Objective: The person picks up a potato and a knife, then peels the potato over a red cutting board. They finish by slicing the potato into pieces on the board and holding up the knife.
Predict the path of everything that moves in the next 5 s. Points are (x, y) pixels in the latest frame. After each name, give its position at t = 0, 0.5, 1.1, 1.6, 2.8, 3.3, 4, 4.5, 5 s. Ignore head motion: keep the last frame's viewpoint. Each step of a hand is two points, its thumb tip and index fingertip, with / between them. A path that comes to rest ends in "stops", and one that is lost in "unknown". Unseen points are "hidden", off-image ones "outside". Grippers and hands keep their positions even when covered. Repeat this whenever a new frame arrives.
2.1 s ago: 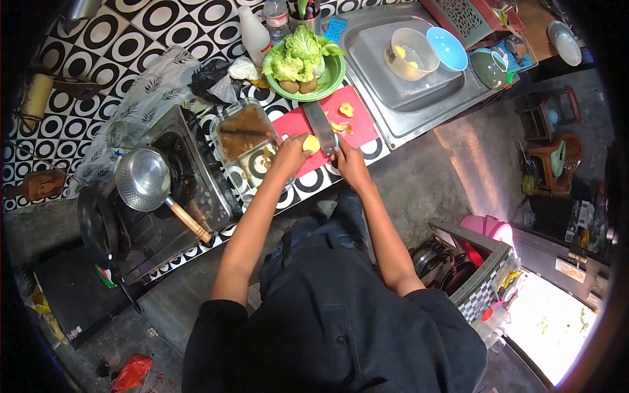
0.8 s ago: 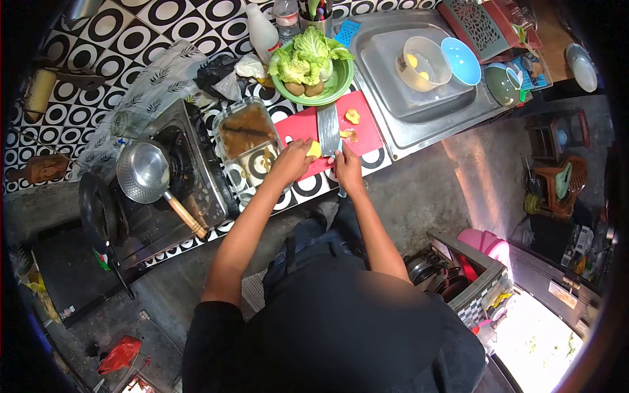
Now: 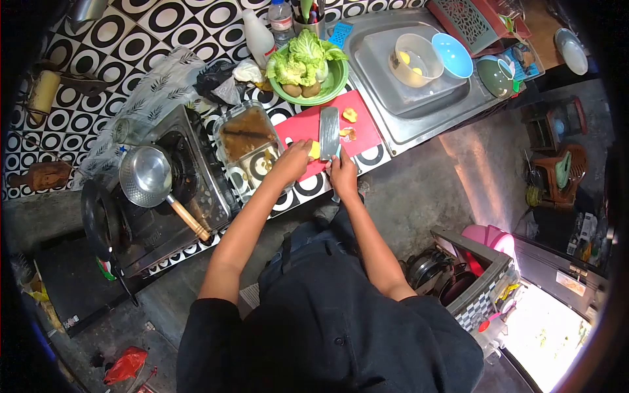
peeled yellow potato: (313, 149) (315, 150) (314, 150) (314, 149) (316, 148) (319, 146) (320, 146) (333, 121) (313, 148)
cleaver with light blue handle: (329, 136) (329, 132) (330, 132) (331, 132) (336, 130) (348, 128) (361, 113) (362, 105) (373, 125)
left hand: (311, 160)/(310, 139) (309, 159)/(309, 139) (311, 160)/(307, 140) (312, 158)/(308, 144) (318, 158)/(308, 144) (321, 151)/(315, 141) (316, 141)/(313, 139) (339, 120)/(334, 112) (321, 155)/(305, 140)
right hand: (335, 156)/(335, 147) (333, 151)/(337, 140) (330, 153)/(329, 143) (329, 151)/(326, 146) (335, 144)/(332, 145) (353, 146)/(349, 143) (373, 128)/(370, 122) (375, 120)/(371, 113) (400, 137)/(387, 123)

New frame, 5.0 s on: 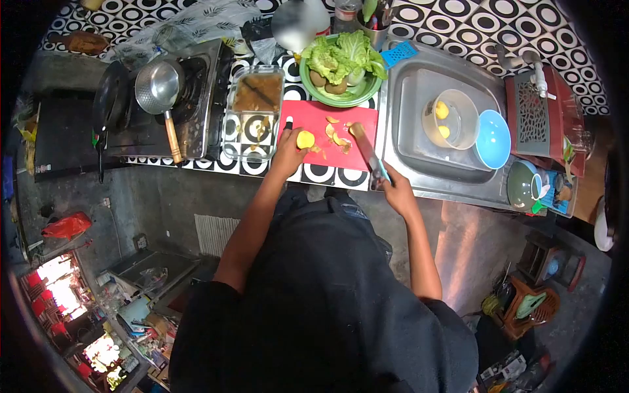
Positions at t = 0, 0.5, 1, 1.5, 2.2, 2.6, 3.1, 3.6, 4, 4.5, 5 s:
peeled yellow potato: (305, 140) (307, 138) (308, 135) (297, 127) (285, 121) (280, 122) (272, 122) (271, 123) (267, 126) (253, 132) (238, 134)
cleaver with light blue handle: (368, 152) (324, 158) (330, 156) (322, 152) (319, 150) (308, 153) (298, 154) (293, 156) (291, 162) (277, 165) (263, 168)
left hand: (308, 149)/(302, 128) (308, 148)/(305, 128) (306, 146)/(307, 128) (296, 142)/(301, 114) (284, 135)/(289, 109) (267, 116)/(288, 112) (255, 110)/(275, 115) (260, 116)/(270, 112) (255, 116)/(269, 110) (237, 118)/(260, 122) (222, 118)/(246, 123)
right hand: (384, 179)/(383, 159) (350, 187)/(340, 167) (357, 186)/(343, 164) (354, 188)/(339, 163) (360, 189)/(339, 164) (354, 193)/(328, 166) (337, 193)/(316, 168) (332, 197)/(311, 170) (328, 203)/(307, 175) (314, 205)/(293, 180) (303, 212)/(277, 181)

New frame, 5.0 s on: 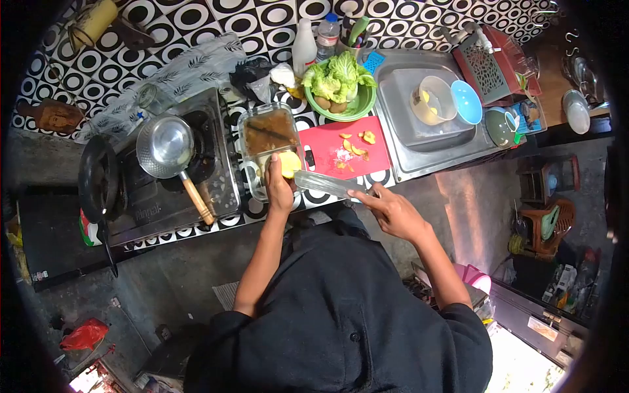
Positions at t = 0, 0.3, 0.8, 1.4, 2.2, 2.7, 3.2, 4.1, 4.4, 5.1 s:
peeled yellow potato: (289, 164) (281, 171) (274, 177) (305, 167) (338, 146) (349, 135) (359, 134) (362, 133) (356, 136) (330, 148)
cleaver with light blue handle: (329, 186) (318, 192) (313, 198) (344, 187) (383, 158) (388, 150) (396, 146) (399, 143) (395, 143) (375, 159)
left hand: (270, 152)/(292, 152) (262, 161)/(282, 162) (260, 163)/(279, 172) (292, 150)/(311, 160) (329, 126)/(341, 137) (340, 116)/(351, 127) (347, 114)/(361, 127) (348, 116)/(360, 124) (341, 122)/(350, 123) (319, 131)/(329, 137)
right hand: (378, 210)/(352, 189) (366, 219)/(338, 199) (362, 220)/(334, 203) (390, 212)/(367, 193) (423, 178)/(410, 156) (425, 168)/(415, 148) (429, 166)/(421, 146) (431, 164)/(423, 145) (428, 164)/(419, 145) (411, 178)/(400, 158)

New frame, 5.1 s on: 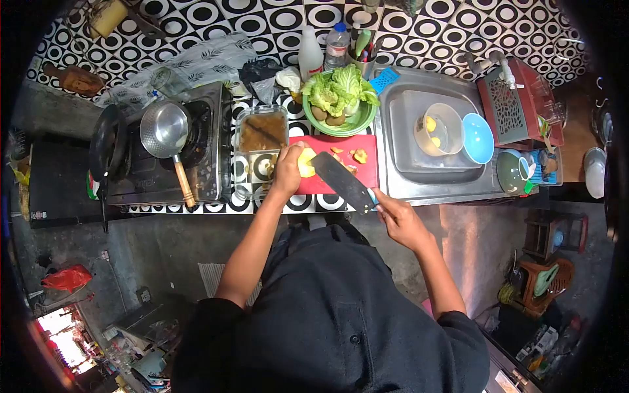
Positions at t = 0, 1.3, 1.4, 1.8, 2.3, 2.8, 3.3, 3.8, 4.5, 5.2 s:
peeled yellow potato: (306, 162) (292, 147) (297, 145) (309, 148) (325, 160) (345, 169) (333, 167) (299, 148) (273, 151) (259, 140)
cleaver with light blue handle: (345, 182) (336, 176) (342, 174) (359, 177) (347, 166) (374, 137) (349, 118) (268, 155) (230, 165) (213, 159)
left hand: (297, 143)/(308, 150) (279, 128)/(296, 140) (288, 128)/(307, 141) (311, 150)/(317, 139) (333, 169)/(327, 140) (355, 180)/(347, 151) (344, 178)/(330, 155) (276, 151)/(306, 145) (251, 139)/(285, 145) (236, 142)/(267, 136)
right hand: (379, 210)/(372, 187) (369, 214)/(361, 194) (372, 212)/(365, 190) (378, 200)/(374, 182) (371, 187)/(366, 176) (384, 176)/(377, 166) (361, 162)/(350, 154) (317, 186)/(303, 158) (278, 192)/(257, 166) (261, 184)/(239, 159)

